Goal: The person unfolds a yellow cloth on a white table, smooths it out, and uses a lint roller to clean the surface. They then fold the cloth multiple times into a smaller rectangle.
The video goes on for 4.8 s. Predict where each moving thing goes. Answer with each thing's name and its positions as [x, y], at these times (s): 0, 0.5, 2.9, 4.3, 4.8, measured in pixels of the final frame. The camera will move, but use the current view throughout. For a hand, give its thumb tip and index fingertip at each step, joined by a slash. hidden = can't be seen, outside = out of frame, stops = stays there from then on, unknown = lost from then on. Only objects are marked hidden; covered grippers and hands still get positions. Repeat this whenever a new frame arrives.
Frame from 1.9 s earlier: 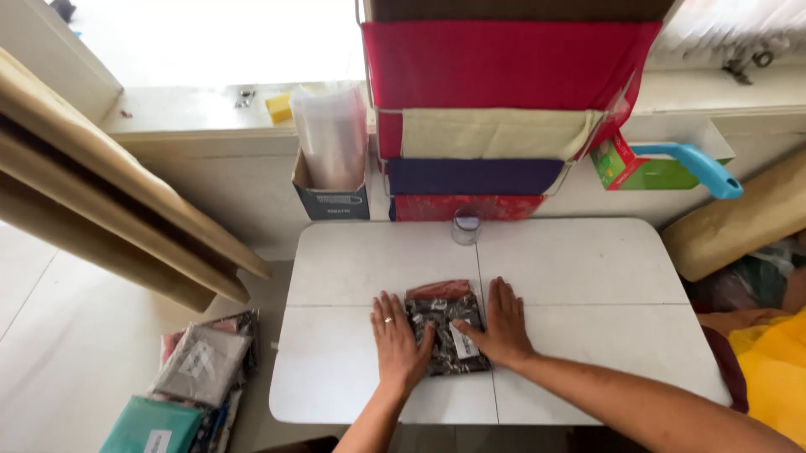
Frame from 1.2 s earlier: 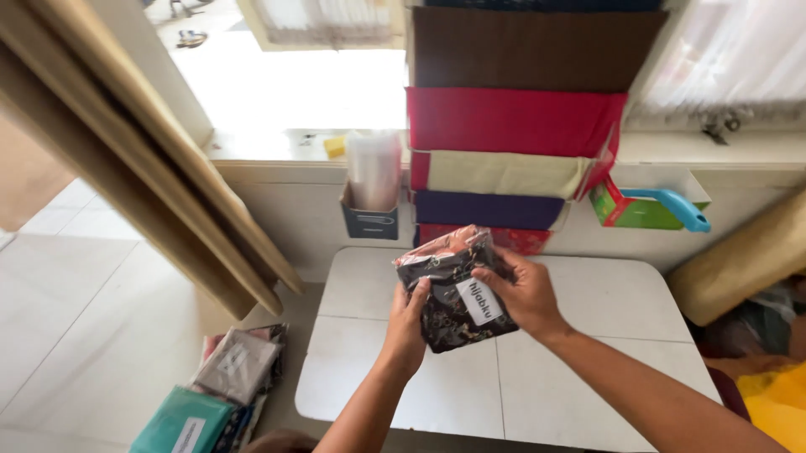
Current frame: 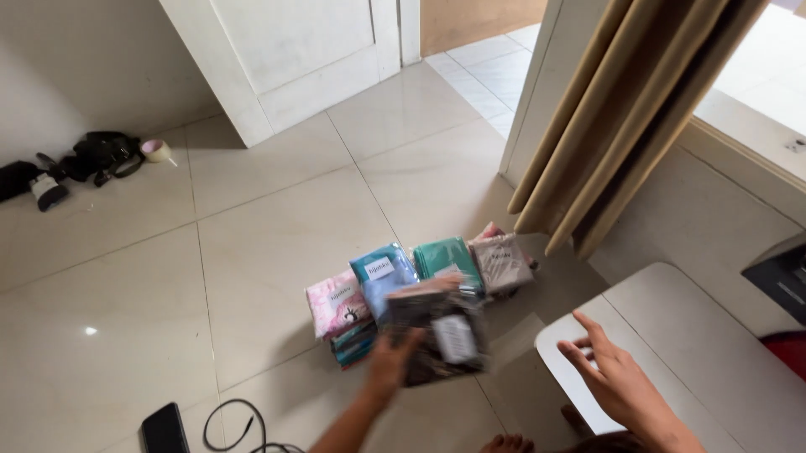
dark patterned scarf in plastic bag: [437, 335] [331, 302] hidden hidden hidden
left hand: [419, 332]/[413, 321] [323, 292]/[319, 296] outside outside outside
right hand: [562, 342]/[571, 316] [540, 396]/[546, 377] unknown

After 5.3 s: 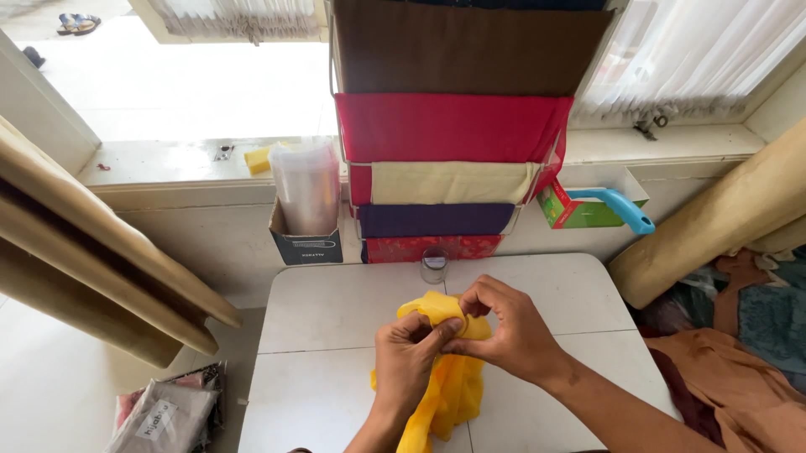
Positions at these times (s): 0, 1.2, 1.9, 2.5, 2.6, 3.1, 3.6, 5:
yellow cloth: [443, 375] [435, 365] [425, 356] [371, 344] [366, 348] [379, 357] [401, 383] [370, 364]
left hand: [459, 323]/[423, 351] [447, 318]/[408, 334] [322, 280]/[333, 296] [119, 316]/[131, 321] [107, 323]/[124, 330] [161, 297]/[177, 302] [462, 353]/[438, 298] [467, 331]/[468, 334]
right hand: [439, 345]/[467, 321] [464, 307]/[455, 313] [483, 328]/[489, 313] [542, 284]/[525, 269] [545, 283]/[530, 273] [547, 286]/[539, 273] [488, 354]/[487, 331] [496, 300]/[486, 301]

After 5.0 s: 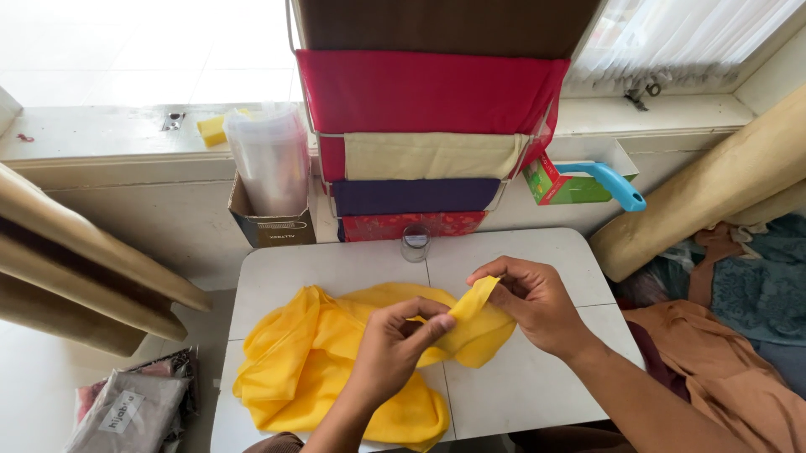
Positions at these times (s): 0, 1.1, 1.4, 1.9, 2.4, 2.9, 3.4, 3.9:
yellow cloth: [346, 359] [347, 357] [348, 361] [348, 361] [393, 347] [455, 346] [455, 344] [446, 344]
left hand: [451, 320]/[453, 322] [433, 305]/[438, 308] [451, 319]/[456, 323] [462, 334]/[439, 329] [418, 319]/[407, 307] [369, 347]/[326, 354] [344, 326]/[322, 325] [313, 326]/[309, 318]
right hand: [482, 286]/[471, 287] [491, 283]/[479, 278] [463, 307]/[467, 307] [458, 302]/[450, 290] [590, 239]/[589, 239] [755, 229]/[761, 229] [774, 233]/[774, 240] [766, 229]/[761, 239]

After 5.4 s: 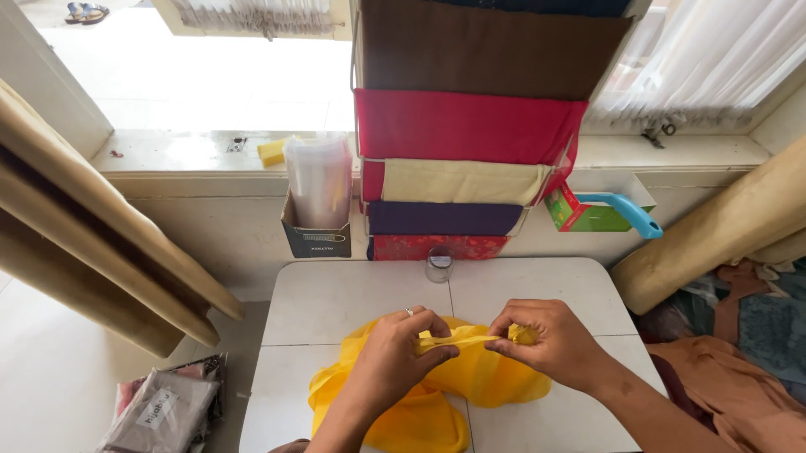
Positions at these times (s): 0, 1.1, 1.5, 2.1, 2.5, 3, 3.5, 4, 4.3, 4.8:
yellow cloth: [441, 375] [450, 360] [451, 356] [480, 342] [472, 347] [453, 372] [485, 352] [494, 342] [487, 341] [465, 358]
left hand: [454, 352]/[441, 340] [426, 376]/[380, 366] [403, 333]/[394, 345] [391, 368]/[375, 364] [388, 308]/[396, 316] [446, 385]/[414, 380] [415, 355]/[406, 363] [414, 348]/[405, 345] [392, 315]/[397, 319] [428, 301]/[431, 302]
right hand: [484, 343]/[490, 344] [538, 294]/[533, 296] [552, 288]/[550, 288] [612, 248]/[614, 243] [575, 308]/[585, 269] [478, 366]/[485, 365] [561, 269]/[563, 269] [592, 248]/[593, 250] [584, 253]/[585, 253] [541, 315]/[536, 249]

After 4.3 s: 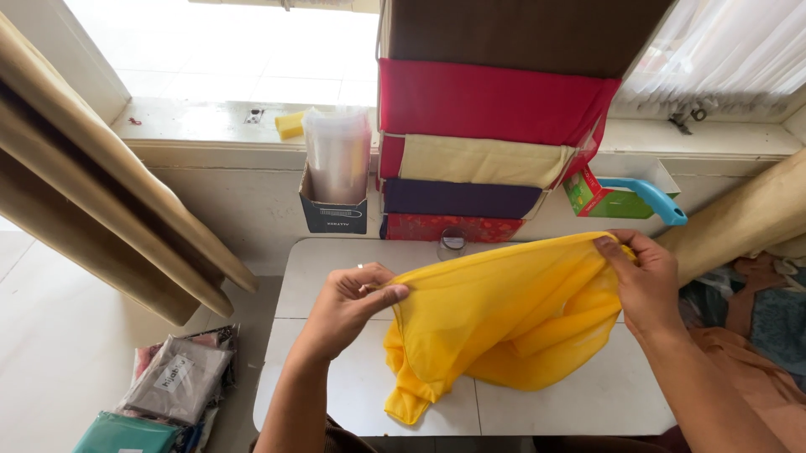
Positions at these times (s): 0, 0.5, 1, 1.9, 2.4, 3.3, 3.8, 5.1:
yellow cloth: [497, 320] [476, 335] [472, 340] stops
left hand: [405, 289]/[410, 294] [440, 278]/[443, 280] [487, 300]/[493, 302] [479, 299]/[482, 300] [485, 298]/[490, 299] [482, 302]/[484, 302] [478, 306]/[480, 310] [480, 312]/[475, 305]
right hand: [600, 237]/[601, 237] [555, 296]/[552, 231] [504, 300]/[511, 259] [494, 305]/[496, 291] [487, 314]/[489, 283] [501, 302]/[502, 280] [499, 301]/[498, 285] [488, 310]/[487, 291]

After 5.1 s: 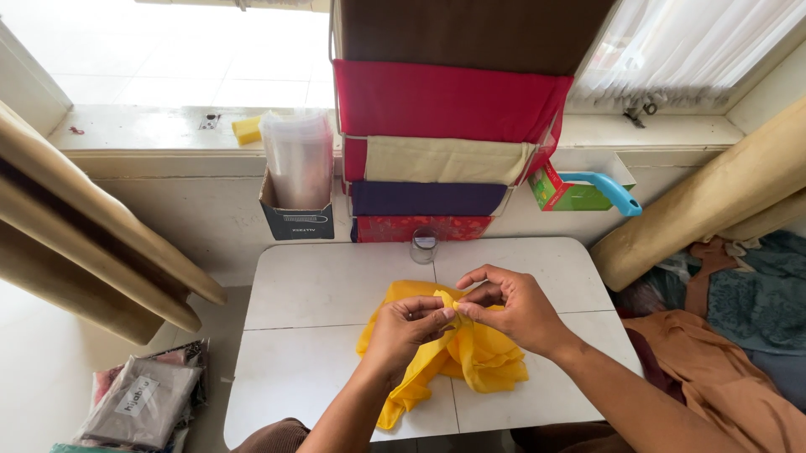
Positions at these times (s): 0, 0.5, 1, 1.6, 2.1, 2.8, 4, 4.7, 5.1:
yellow cloth: [446, 345] [443, 346] [438, 334] [399, 371] [381, 363] [374, 327] [394, 318] [412, 316] [395, 333]
left hand: [452, 311]/[447, 304] [453, 312]/[447, 303] [371, 441]/[384, 423] [267, 408]/[287, 391] [273, 310]/[299, 296] [202, 261]/[217, 240] [228, 252]/[243, 233] [229, 231]/[244, 214] [172, 226]/[184, 201]
right hand: [459, 309]/[457, 290] [471, 315]/[445, 277] [433, 387]/[414, 386] [413, 359]/[408, 356] [444, 369]/[427, 324] [527, 309]/[517, 296] [574, 289]/[576, 273] [633, 273]/[642, 264] [649, 329]/[698, 322]

